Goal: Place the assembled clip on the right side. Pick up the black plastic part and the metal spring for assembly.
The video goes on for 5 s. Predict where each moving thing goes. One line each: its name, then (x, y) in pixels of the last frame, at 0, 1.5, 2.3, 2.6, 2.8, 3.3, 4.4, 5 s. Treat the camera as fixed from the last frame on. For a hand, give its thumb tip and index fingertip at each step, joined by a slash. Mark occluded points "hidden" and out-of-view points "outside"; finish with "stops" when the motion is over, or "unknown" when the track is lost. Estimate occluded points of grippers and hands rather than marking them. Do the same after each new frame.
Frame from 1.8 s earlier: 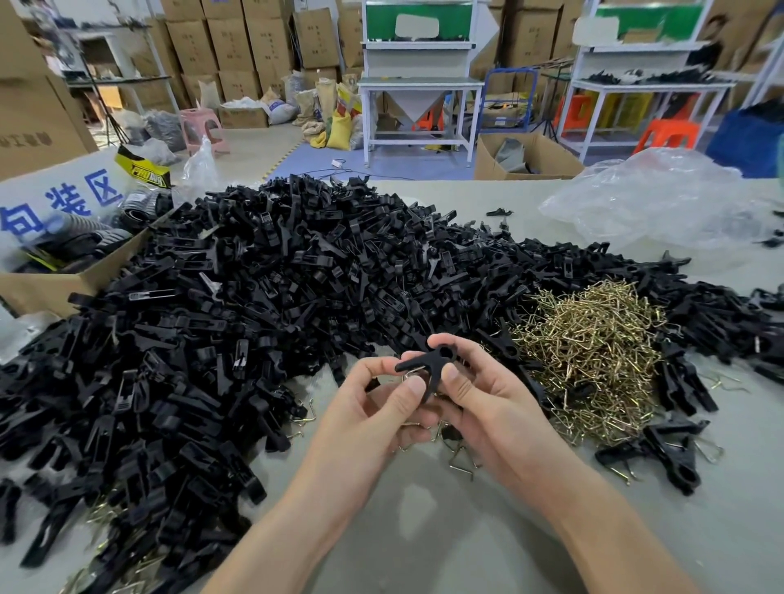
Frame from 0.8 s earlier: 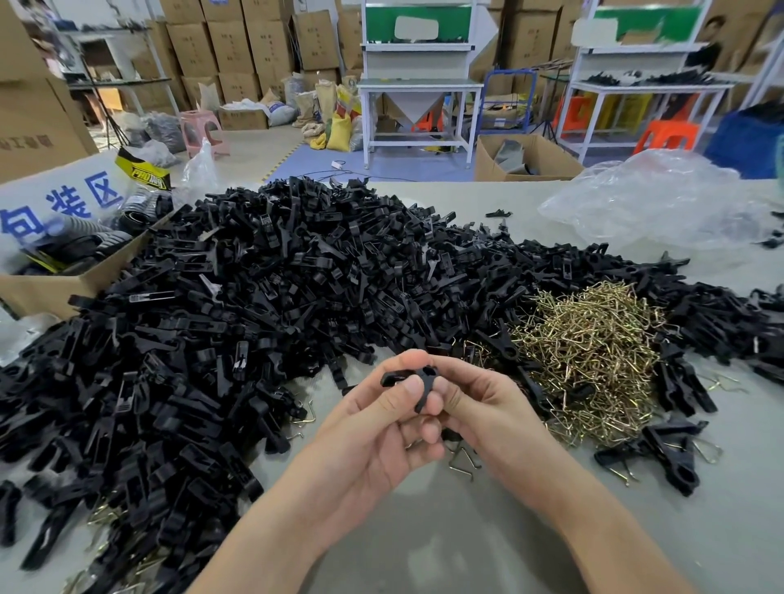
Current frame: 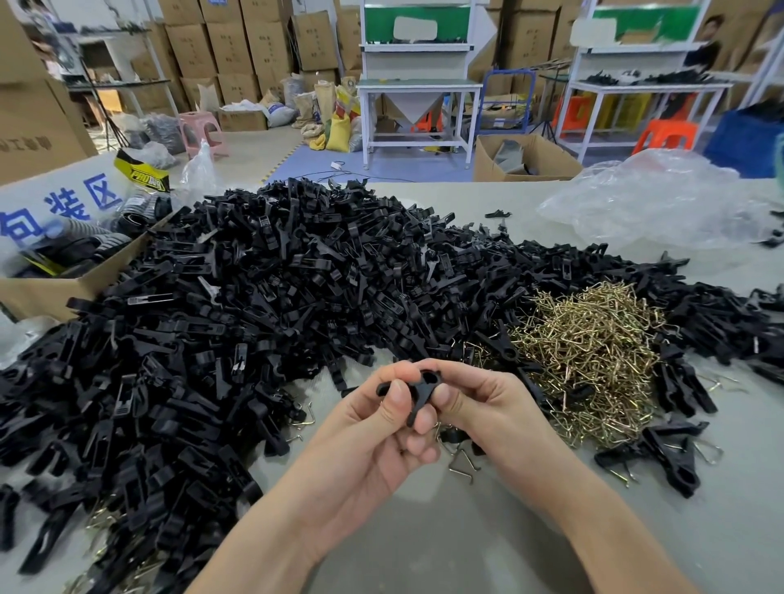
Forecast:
left hand: (415, 390)/(427, 380) outside (416, 423)/(375, 382) (391, 357)/(345, 309) (387, 350)/(358, 319) (388, 354)/(390, 342) (443, 393)/(463, 346) (413, 358)/(418, 324)
right hand: (429, 389)/(404, 370) outside (451, 400)/(436, 352) (418, 367)/(427, 329) (417, 375)/(422, 342) (425, 368)/(417, 343) (449, 358)/(444, 328) (474, 349)/(469, 302)

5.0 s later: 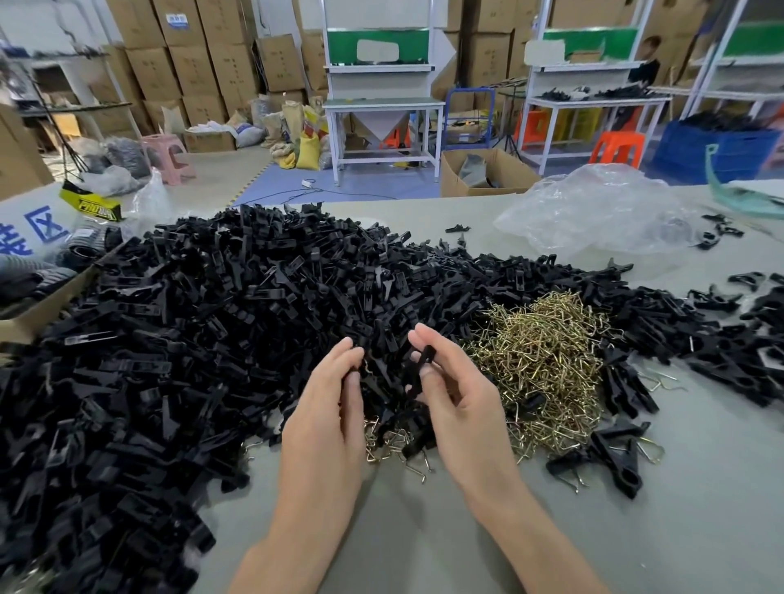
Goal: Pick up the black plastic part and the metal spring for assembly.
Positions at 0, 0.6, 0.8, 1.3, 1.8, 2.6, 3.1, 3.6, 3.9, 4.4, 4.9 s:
black plastic clip half: hidden (359, 371) (377, 374) (383, 366) (378, 366) (390, 371) (436, 350) (434, 355) (425, 357) (405, 371) (403, 373)
black plastic clip half: (423, 361) (429, 367) (427, 375) (406, 368) (404, 368) (406, 371) (441, 349) (440, 353) (429, 357) (409, 368) (412, 367)
left hand: (359, 382)/(365, 348) (365, 388)/(347, 329) (380, 390)/(361, 337) (382, 392)/(383, 356) (376, 390)/(378, 358) (378, 390)/(386, 378) (389, 421)/(402, 413) (390, 439)/(388, 435) (377, 405)/(379, 406) (372, 398)/(381, 396) (386, 413)/(383, 414)
right hand: (423, 367)/(414, 322) (430, 365)/(424, 326) (430, 366)/(420, 329) (396, 381)/(397, 337) (397, 386)/(397, 344) (397, 391)/(391, 356) (428, 362)/(415, 343) (424, 370)/(421, 343) (417, 378)/(407, 350) (397, 394)/(388, 364) (396, 393)/(391, 364)

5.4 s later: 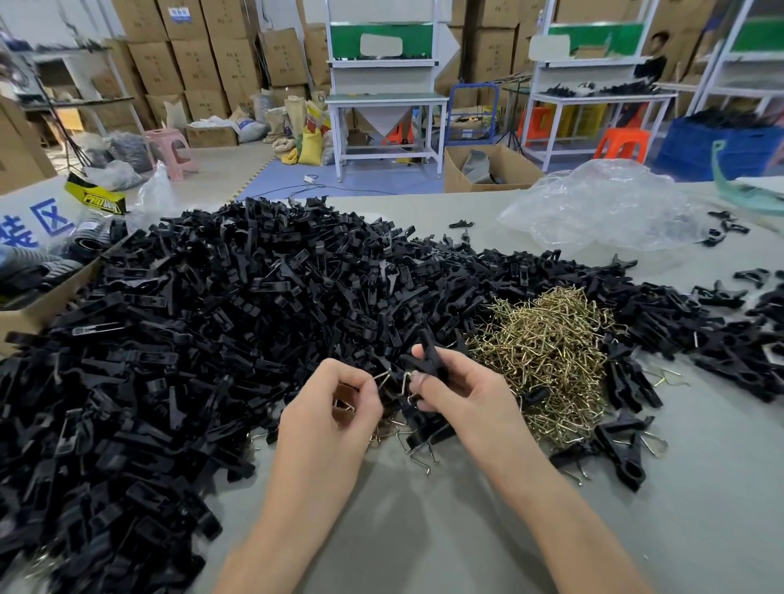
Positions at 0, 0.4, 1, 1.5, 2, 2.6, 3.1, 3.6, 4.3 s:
black plastic clip half: (418, 364) (407, 365) (431, 351) (402, 379) (390, 385) (388, 382) (389, 386) (390, 391) (389, 381)
black plastic clip half: (430, 359) (416, 356) (437, 353) (406, 389) (396, 396) (396, 394) (397, 400) (397, 405) (399, 394)
brass wire spring: (382, 377) (384, 371) (395, 380) (377, 383) (379, 392) (381, 392) (382, 396) (385, 402) (385, 394)
left hand: (373, 387)/(375, 394) (370, 375)/(379, 381) (378, 384)/(382, 384) (363, 373)/(372, 379) (366, 381)/(371, 394) (372, 388)/(397, 368) (376, 393)/(398, 372) (380, 398)/(401, 381) (390, 384)/(402, 364)
right hand: (411, 376)/(407, 349) (395, 381)/(390, 352) (421, 375)/(413, 349) (398, 398)/(388, 349) (396, 404)/(389, 383) (401, 401)/(395, 375) (403, 405)/(391, 380) (404, 407)/(390, 379) (414, 387)/(398, 364)

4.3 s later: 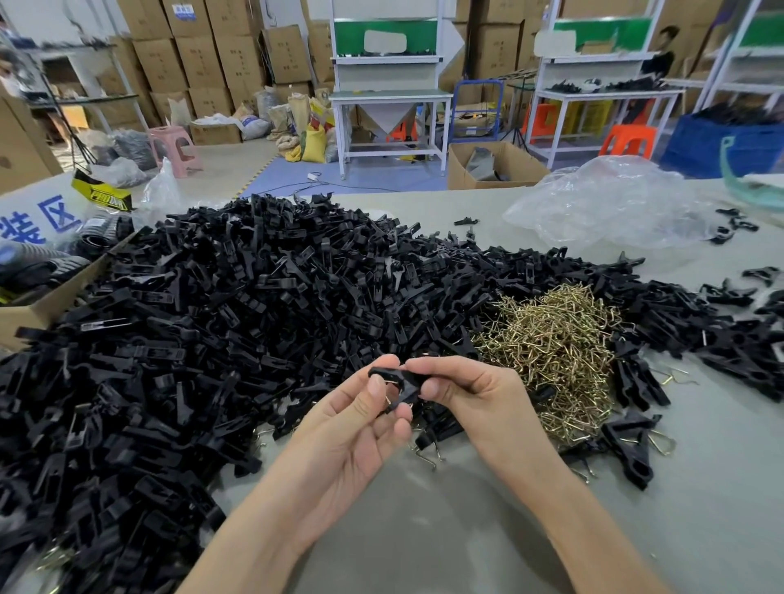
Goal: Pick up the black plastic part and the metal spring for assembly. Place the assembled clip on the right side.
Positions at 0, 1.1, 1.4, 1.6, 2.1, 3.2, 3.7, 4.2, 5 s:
black plastic clip half: (396, 377) (396, 392) (394, 396) (395, 395) (394, 401) (391, 392) (401, 377) (645, 405) hidden
black plastic clip half: (405, 391) (403, 402) (402, 405) (403, 406) (403, 411) (401, 401) (410, 384) (656, 414) hidden
left hand: (397, 380)/(409, 360) (389, 390)/(408, 383) (391, 395)/(402, 388) (393, 396)/(410, 388) (390, 410)/(411, 389) (386, 386)/(400, 379) (406, 398)/(407, 367) (655, 430)/(648, 401) (414, 465)/(387, 415)
right hand: (421, 384)/(404, 361) (414, 394)/(425, 372) (416, 395)/(427, 376) (416, 399)/(417, 384) (420, 407)/(414, 394) (417, 392)/(432, 377) (411, 393)/(413, 350) (716, 422)/(718, 346) (544, 447)/(522, 393)

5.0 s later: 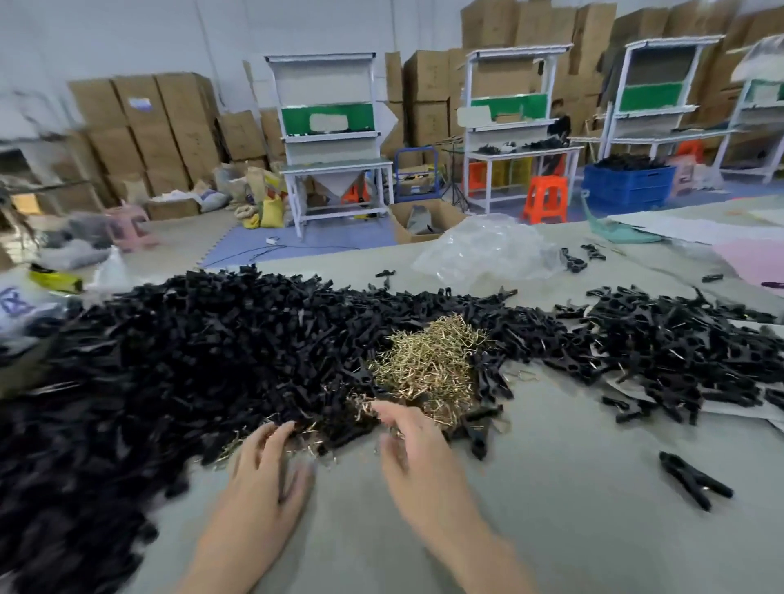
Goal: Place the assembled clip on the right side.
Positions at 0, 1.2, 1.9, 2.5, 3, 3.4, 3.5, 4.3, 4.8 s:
black plastic clip half: hidden hidden (259, 393) (283, 388) (268, 390) (271, 389) (273, 390) (287, 386) (294, 394)
black plastic clip half: hidden hidden (319, 372) (309, 374) (296, 393) (304, 388) (301, 389) (302, 389) (301, 395)
left hand: (307, 468)/(288, 434) (303, 412)/(305, 392) (271, 393)/(267, 384) (279, 400)/(290, 384) (273, 399)/(266, 376) (278, 397)/(274, 361) (278, 399)/(273, 361) (283, 399)/(286, 379) (283, 398)/(294, 383)
right hand: (385, 432)/(369, 396) (309, 405)/(315, 384) (304, 388)/(310, 357) (300, 390)/(298, 363) (291, 409)/(284, 380) (300, 405)/(296, 373) (297, 406)/(293, 375) (296, 404)/(294, 373) (292, 404)/(292, 368)

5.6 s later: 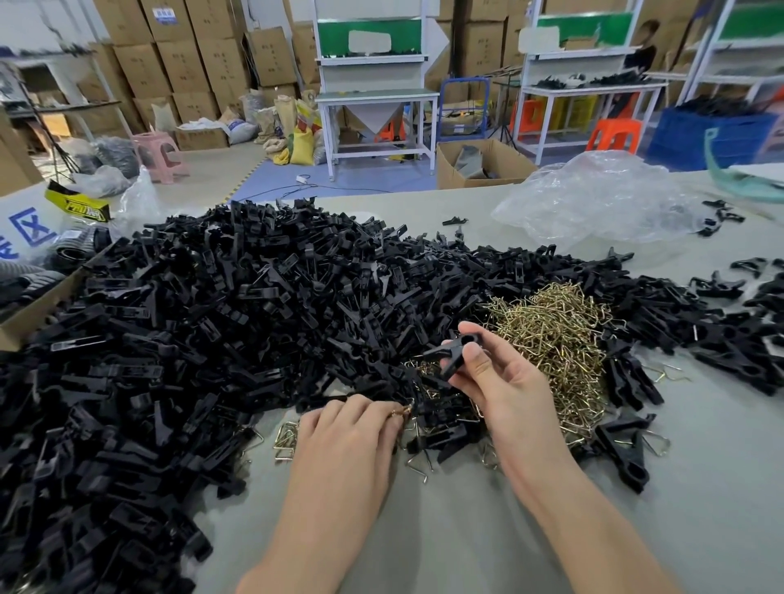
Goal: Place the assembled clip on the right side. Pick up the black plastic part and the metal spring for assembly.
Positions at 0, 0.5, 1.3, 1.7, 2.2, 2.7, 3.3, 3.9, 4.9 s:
black plastic clip half: (450, 349) (433, 354) (404, 371) (402, 376) (406, 375) (396, 386) (395, 391) (396, 388) hidden
black plastic clip half: (456, 359) (441, 365) (415, 385) (416, 385) (415, 388) (405, 395) (404, 399) (400, 397) hidden
brass wire spring: (403, 410) (390, 403) (400, 387) (405, 390) (402, 391) hidden hidden hidden hidden
left hand: (400, 418)/(402, 414) (381, 398)/(385, 397) (396, 397)/(406, 406) (402, 395)/(412, 392) (389, 387)/(409, 355) (379, 382)/(407, 370) (379, 387)/(405, 386) (369, 375)/(411, 369) (653, 438)/(624, 393)
right hand: (467, 346)/(457, 324) (453, 352)/(439, 332) (427, 365)/(407, 345) (424, 368)/(403, 351) (419, 375)/(392, 362) (414, 385)/(388, 370) (416, 381)/(389, 370) (420, 381)/(403, 362) outside

